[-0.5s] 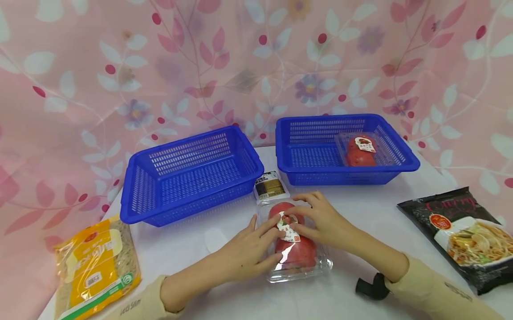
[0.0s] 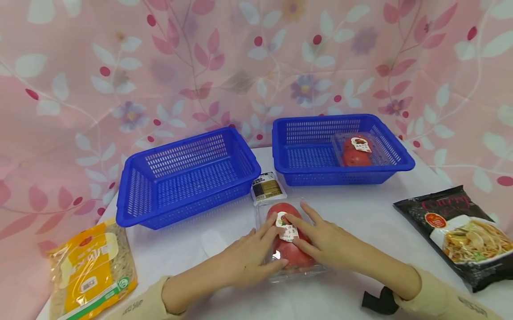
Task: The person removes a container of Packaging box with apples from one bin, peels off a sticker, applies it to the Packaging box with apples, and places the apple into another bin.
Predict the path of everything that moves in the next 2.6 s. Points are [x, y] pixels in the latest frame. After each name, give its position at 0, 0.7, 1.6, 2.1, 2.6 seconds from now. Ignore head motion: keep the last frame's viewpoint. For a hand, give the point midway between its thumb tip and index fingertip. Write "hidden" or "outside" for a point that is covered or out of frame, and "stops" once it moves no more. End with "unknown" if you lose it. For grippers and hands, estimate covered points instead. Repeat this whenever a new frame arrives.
clear plastic box of red apples with white sticker: [289, 238] [293, 240] [309, 177] [316, 146] [315, 149]
left hand: [286, 246] [298, 248] [310, 190] [314, 148] [311, 141]
right hand: [288, 230] [293, 241] [311, 178] [317, 138] [316, 136]

